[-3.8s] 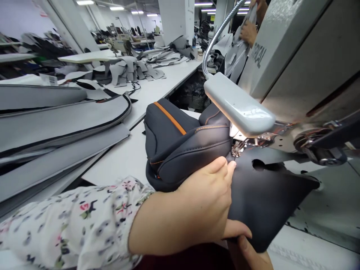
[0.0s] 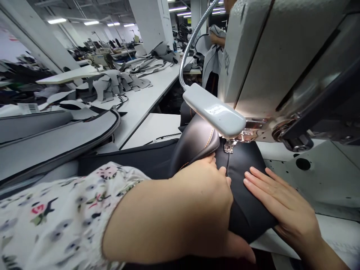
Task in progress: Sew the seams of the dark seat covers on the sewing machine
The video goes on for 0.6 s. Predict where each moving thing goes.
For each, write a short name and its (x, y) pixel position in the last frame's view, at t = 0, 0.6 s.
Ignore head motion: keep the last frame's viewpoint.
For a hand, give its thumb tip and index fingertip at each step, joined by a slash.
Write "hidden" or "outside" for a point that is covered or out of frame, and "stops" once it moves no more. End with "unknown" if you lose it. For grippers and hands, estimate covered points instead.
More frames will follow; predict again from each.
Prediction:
dark seat cover with orange stripe: (194, 157) (193, 196)
left hand: (255, 256)/(235, 187) (250, 210)/(223, 171)
right hand: (266, 201)/(245, 185) (259, 176)/(245, 163)

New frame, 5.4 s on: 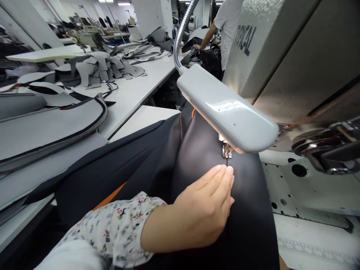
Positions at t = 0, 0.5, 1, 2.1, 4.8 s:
dark seat cover with orange stripe: (177, 173) (176, 169) (173, 172) (179, 148) (190, 115)
dark seat cover with orange stripe and grey backing: (48, 124) (48, 124) (48, 124) (48, 124) (94, 177)
left hand: (231, 204)/(235, 181) (233, 237)/(233, 179) (218, 212)/(232, 194) (207, 179)/(217, 181) (154, 194)/(162, 186)

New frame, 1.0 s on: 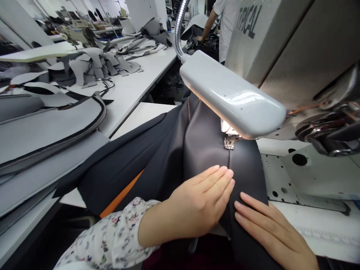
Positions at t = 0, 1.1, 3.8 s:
dark seat cover with orange stripe: (177, 165) (182, 142) (191, 109)
dark seat cover with orange stripe and grey backing: (48, 124) (48, 124) (99, 174)
left hand: (223, 202)/(235, 184) (210, 171)/(220, 173) (159, 188)/(167, 180)
right hand: (257, 233)/(236, 218) (259, 187)/(240, 175) unknown

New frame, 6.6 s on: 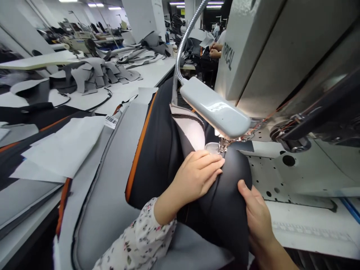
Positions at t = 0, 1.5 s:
right hand: (236, 184)/(227, 175) (242, 177)/(231, 171)

